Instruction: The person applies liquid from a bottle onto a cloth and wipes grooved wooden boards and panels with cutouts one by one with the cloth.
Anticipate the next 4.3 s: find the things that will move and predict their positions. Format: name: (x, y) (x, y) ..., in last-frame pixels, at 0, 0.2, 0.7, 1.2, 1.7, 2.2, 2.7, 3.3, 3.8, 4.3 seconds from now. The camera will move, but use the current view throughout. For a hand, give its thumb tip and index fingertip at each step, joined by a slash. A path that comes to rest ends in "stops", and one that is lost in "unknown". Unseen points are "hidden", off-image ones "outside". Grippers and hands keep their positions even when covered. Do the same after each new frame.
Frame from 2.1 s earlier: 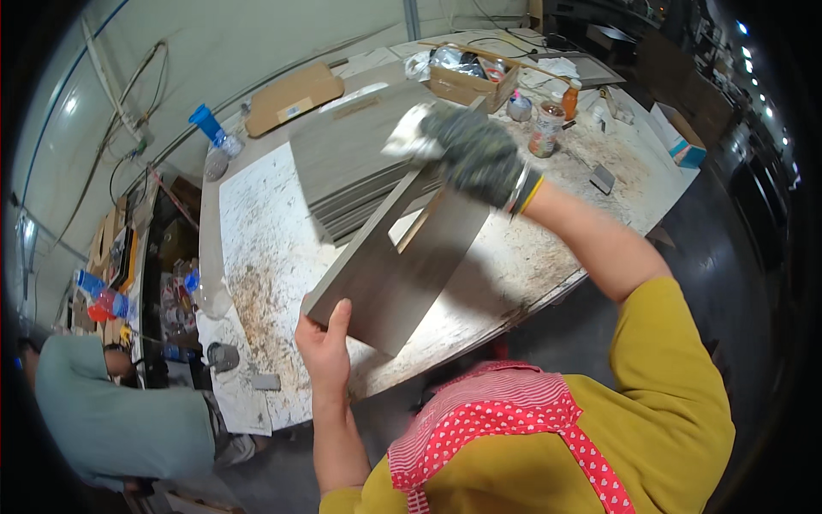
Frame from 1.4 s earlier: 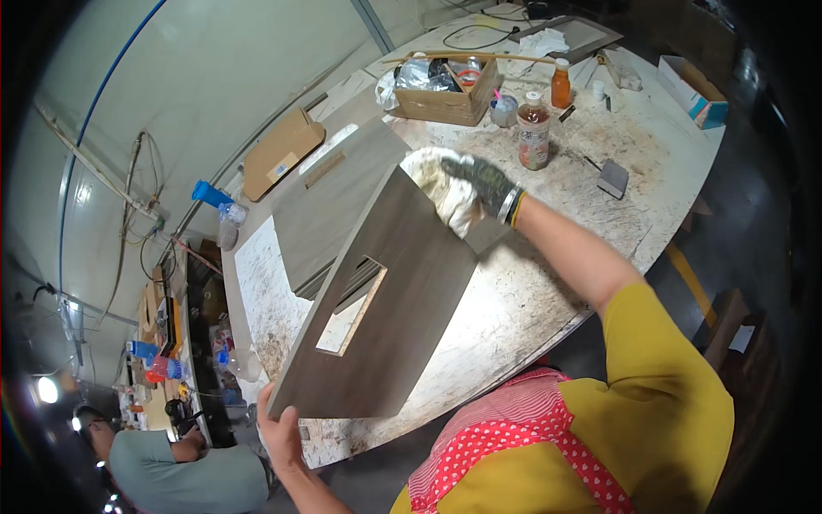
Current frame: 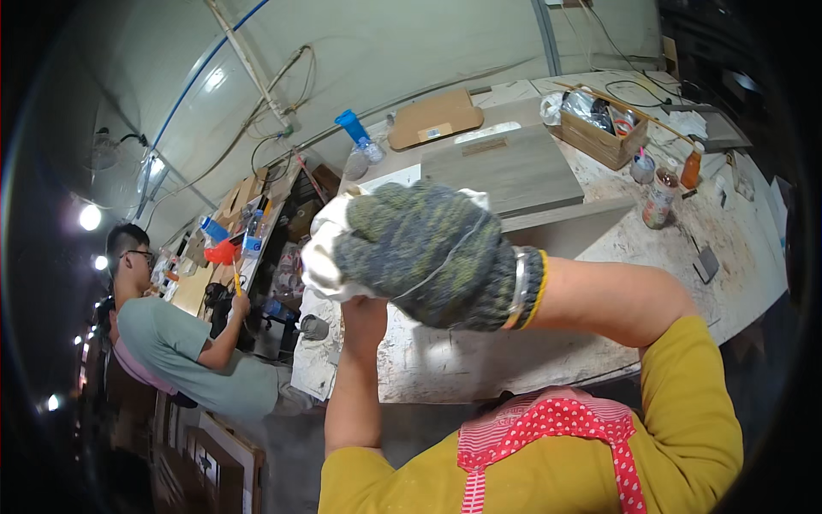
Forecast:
white wiping cloth: (324, 251) (448, 209) (418, 209) (570, 121) (537, 171) (610, 181) (377, 292) (503, 230) (562, 201) (417, 287)
gray wooden panel with cutout: (546, 231) (440, 278) (448, 279) (482, 234) (498, 250) (522, 245) (559, 265) (490, 282) (495, 280) (562, 255)
left hand: (393, 272)/(384, 251) (372, 286)/(362, 263) (368, 286)/(354, 263) (373, 260)/(365, 237) (463, 245)/(444, 204) (429, 233)/(421, 217) (431, 309)/(424, 285) (448, 299)/(445, 281) (433, 307)/(431, 291) (422, 314)/(416, 296)
right hand: (402, 267)/(352, 241) (477, 232)/(449, 203) (471, 256)/(447, 226) (574, 156)/(571, 134) (553, 189)/(553, 169) (634, 206)/(625, 174) (439, 304)/(404, 283) (527, 245)/(514, 214) (583, 213)/(583, 190) (483, 308)/(478, 283)

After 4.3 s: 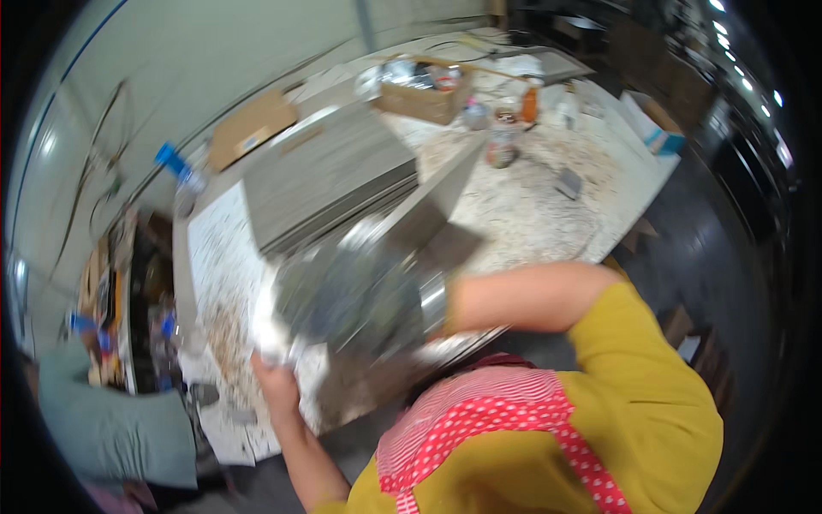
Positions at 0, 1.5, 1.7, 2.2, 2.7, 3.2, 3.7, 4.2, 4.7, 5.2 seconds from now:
white wiping cloth: (270, 315) (462, 127) (403, 118) (213, 164) (445, 152) (424, 123) (473, 186) (549, 189) (522, 172) (469, 242)
gray wooden panel with cutout: (417, 221) (348, 212) (321, 225) (403, 185) (279, 277) (287, 285) (365, 250) (475, 257) (422, 299) (410, 307)
left hand: (292, 338)/(278, 321) (293, 217)/(274, 198) (282, 229)/(264, 212) (223, 274)/(217, 252) (192, 348)/(176, 328) (201, 374)/(183, 351) (327, 350)/(299, 313) (563, 276)/(580, 232) (514, 316)/(504, 282) (413, 294)/(409, 276)
right hand: (351, 310)/(334, 285) (476, 147)/(472, 118) (430, 165)/(402, 122) (334, 193)/(299, 147) (445, 141)/(433, 131) (436, 116)/(424, 99) (477, 171)/(454, 150) (541, 193)/(528, 177) (519, 171)/(514, 163) (466, 226)/(462, 227)

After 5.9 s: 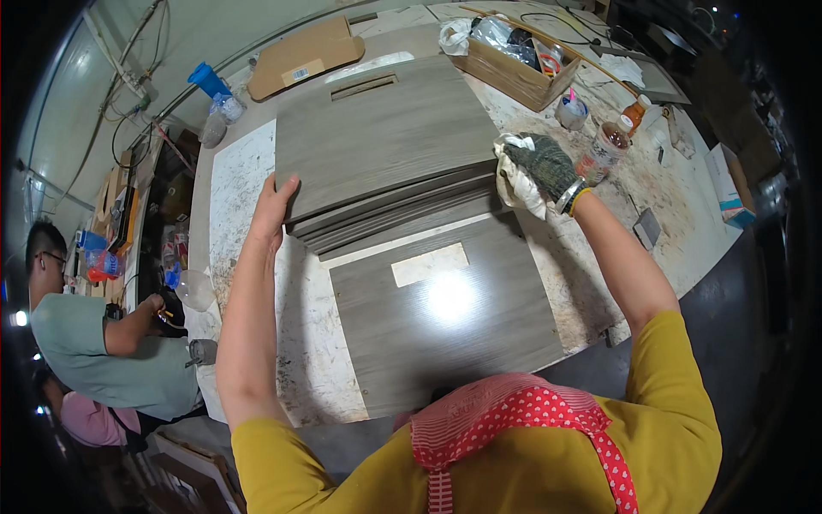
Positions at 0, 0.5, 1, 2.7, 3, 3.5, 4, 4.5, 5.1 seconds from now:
white wiping cloth: (516, 177) (579, 284) (472, 316) (629, 277) (634, 277) (650, 242) (288, 347) (542, 180) (638, 199)
gray wooden panel with cutout: (385, 135) (411, 228) (491, 290) (507, 296) (496, 299) (485, 308) (517, 290) (458, 294) (491, 259)
left hand: (295, 172)/(289, 165) (324, 343)/(287, 304) (414, 382)/(393, 347) (405, 367)/(383, 329) (388, 364)/(375, 330) (350, 323)/(336, 288) (352, 336)/(343, 312) (324, 305)/(317, 278) (299, 310)/(289, 272)
right hand: (506, 149)/(507, 151) (577, 281)/(577, 265) (530, 329)/(524, 299) (604, 298)/(603, 271) (634, 275)/(632, 249) (657, 235)/(653, 217) (339, 367)/(284, 337) (552, 220)/(518, 186) (632, 189)/(630, 159)

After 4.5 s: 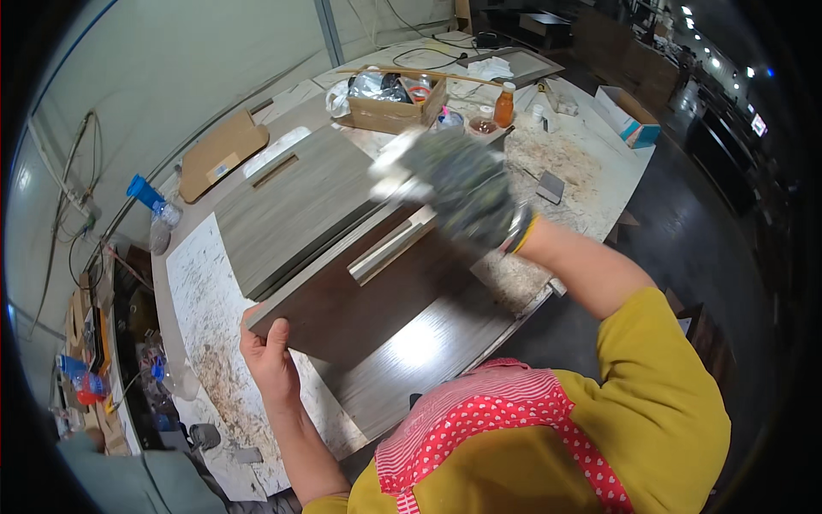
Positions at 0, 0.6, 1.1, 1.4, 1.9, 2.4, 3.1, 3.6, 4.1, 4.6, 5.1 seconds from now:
white wiping cloth: (396, 170) (513, 160) (495, 195) (506, 136) (273, 290) (141, 325) (292, 147) (295, 204) (421, 134) (415, 152) (417, 89)
gray wooden panel with cutout: (379, 283) (401, 255) (436, 244) (414, 213) (343, 308) (309, 359) (304, 305) (291, 307) (311, 269) (291, 274) (323, 205)
left hand: (280, 320)/(271, 305) (263, 331)/(250, 309) (412, 233)/(388, 204) (301, 270)/(276, 219) (262, 334)/(243, 307) (213, 353)/(198, 321) (221, 363)/(200, 342) (210, 371)/(188, 348) (198, 375)/(181, 349) (185, 377)/(163, 353) (208, 323)/(209, 299)
right hand: (417, 195)/(379, 180) (503, 155)/(493, 133) (483, 209)/(466, 188) (518, 170)/(507, 131) (339, 256)/(262, 233) (250, 371)/(184, 376) (329, 207)/(267, 185) (341, 218)/(302, 195) (423, 118)/(412, 100) (400, 142)/(391, 139) (428, 129)/(389, 115)

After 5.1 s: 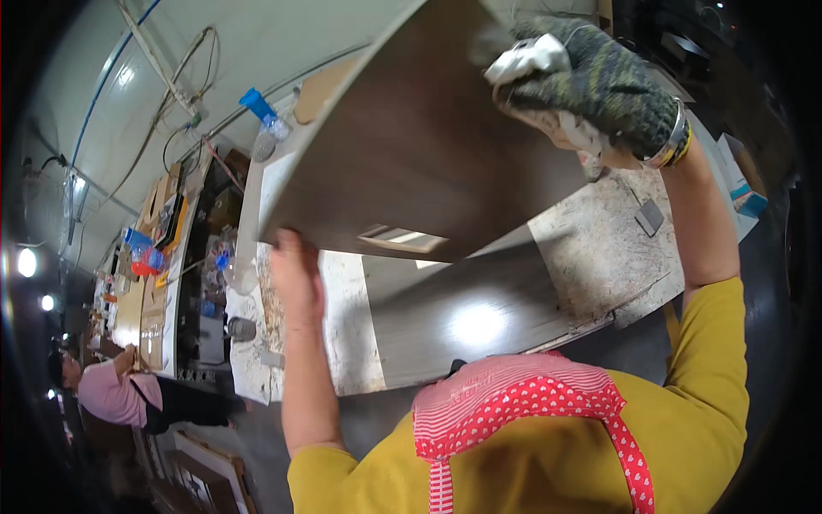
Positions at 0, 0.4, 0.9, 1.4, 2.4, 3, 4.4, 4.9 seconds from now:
white wiping cloth: (533, 71) (421, 126) (277, 253) (528, 139) (537, 140) (528, 206) (551, 256) (573, 256)
gray wooden panel with cutout: (424, 154) (406, 195) (503, 203) (422, 238) (495, 198) (541, 213) (496, 296) (469, 301)
left hand: (285, 229)/(295, 209) (305, 229)/(283, 201) (331, 261)/(314, 233) (326, 282)/(314, 261) (340, 239)/(336, 199) (381, 286)/(366, 260) (534, 358)/(546, 336) (390, 327)/(361, 312)
right hand: (538, 113)/(501, 88) (469, 142)/(417, 127) (332, 249)/(300, 214) (526, 162)/(516, 130) (538, 136)/(532, 116) (528, 208)/(518, 195) (545, 237)/(531, 227) (578, 225)/(568, 214)

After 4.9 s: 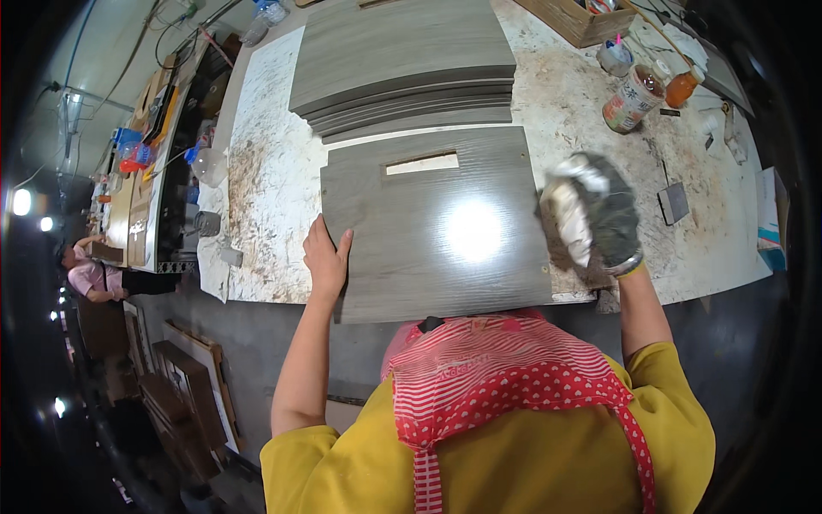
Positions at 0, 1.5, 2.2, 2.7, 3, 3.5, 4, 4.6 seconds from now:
white wiping cloth: (569, 212) (530, 172) (547, 192) (364, 148) (450, 116) (584, 165) (497, 192) (476, 259)
gray wooden panel with cutout: (434, 225) (337, 205) stops
gray wooden panel with cutout: (398, 45) (390, 76) (430, 209) (452, 240) (442, 234) (458, 220) (439, 222) (467, 212)
left hand: (348, 234)/(319, 214) (289, 136)/(284, 131) (352, 231)/(361, 208) (377, 254)/(386, 236) (378, 258)/(387, 240) (383, 252)/(392, 231) (375, 253)/(382, 234) (386, 255)/(391, 234)
right hand: (587, 176)/(578, 157) (530, 145)/(527, 135) (546, 214)/(548, 179) (381, 181)/(370, 170) (450, 135)/(448, 124) (583, 173)/(573, 159) (510, 236)/(497, 205) (481, 294)/(474, 264)

